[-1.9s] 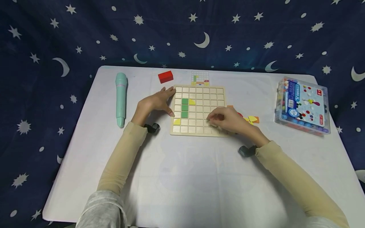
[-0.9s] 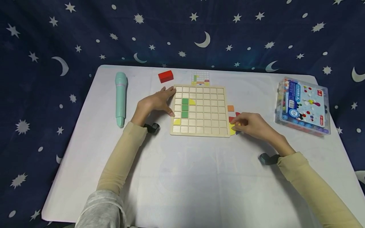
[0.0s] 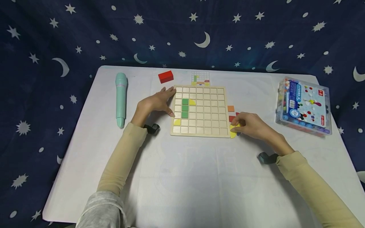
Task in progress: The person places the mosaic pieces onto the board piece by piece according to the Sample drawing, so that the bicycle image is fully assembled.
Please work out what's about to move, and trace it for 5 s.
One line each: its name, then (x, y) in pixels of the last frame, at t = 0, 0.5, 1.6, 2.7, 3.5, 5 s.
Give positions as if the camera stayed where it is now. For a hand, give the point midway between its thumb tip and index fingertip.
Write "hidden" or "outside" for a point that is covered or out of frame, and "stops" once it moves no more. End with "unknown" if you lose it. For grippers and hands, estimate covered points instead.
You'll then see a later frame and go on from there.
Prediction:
yellow quarter-circle tile: (233, 127) (233, 128) (231, 123) (198, 119) (185, 121) (184, 122)
right hand: (235, 129) (234, 129) (231, 125) (198, 120) (185, 120) (196, 119)

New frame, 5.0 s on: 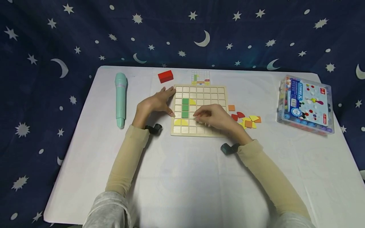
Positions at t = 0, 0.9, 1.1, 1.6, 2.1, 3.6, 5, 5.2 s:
yellow quarter-circle tile: (246, 119) hidden hidden (246, 121) (247, 119) (220, 118) (179, 128) (178, 129)
right hand: (196, 118) (231, 123) (239, 121) (250, 119) (249, 120) (222, 115) (180, 125) (178, 126)

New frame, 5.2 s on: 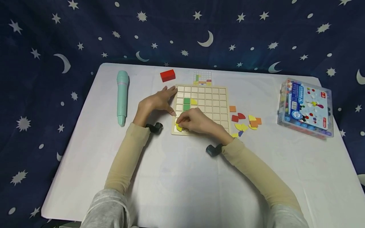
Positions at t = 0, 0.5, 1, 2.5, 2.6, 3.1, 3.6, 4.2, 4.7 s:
yellow quarter-circle tile: (235, 136) (235, 136) (235, 136) (235, 136) (235, 136) (235, 137) (235, 135) (237, 134) (231, 130)
right hand: (180, 125) (179, 126) (178, 127) (220, 125) (227, 127) (236, 135) (236, 137) (238, 137) (231, 131)

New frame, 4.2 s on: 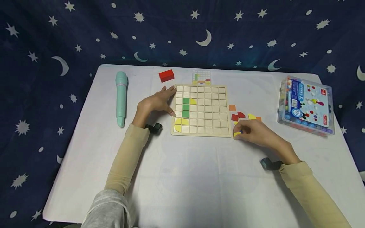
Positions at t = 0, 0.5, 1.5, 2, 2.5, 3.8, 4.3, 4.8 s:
yellow quarter-circle tile: (237, 134) (230, 129) (202, 127) (191, 128) (185, 128) stops
right hand: (237, 136) (231, 131) (204, 126) (194, 126) (188, 127) (199, 122) (218, 109) (226, 105)

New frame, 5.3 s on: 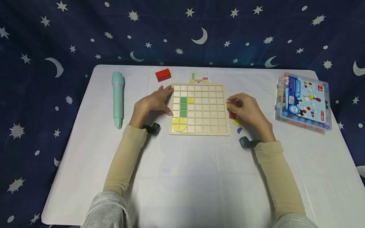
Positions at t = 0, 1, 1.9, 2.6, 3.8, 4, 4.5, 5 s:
orange square tile: (230, 106) (231, 107) (214, 113) (201, 116) (191, 120) stops
right hand: (230, 104) (233, 107) (217, 110) (204, 115) (193, 121) (193, 121) (197, 121) (204, 122)

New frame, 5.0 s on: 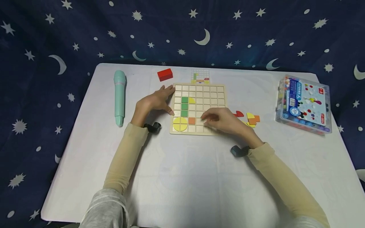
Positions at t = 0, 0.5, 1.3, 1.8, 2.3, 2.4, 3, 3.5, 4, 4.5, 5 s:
orange square tile: (252, 121) (252, 121) (253, 122) (253, 122) (250, 122) (249, 122) (246, 121) (234, 118) (217, 119) (206, 120) (200, 121)
right hand: (205, 122) (228, 119) (252, 122) (255, 122) (254, 124) (253, 124) (249, 123) (236, 120) (220, 120) (208, 122) (202, 122)

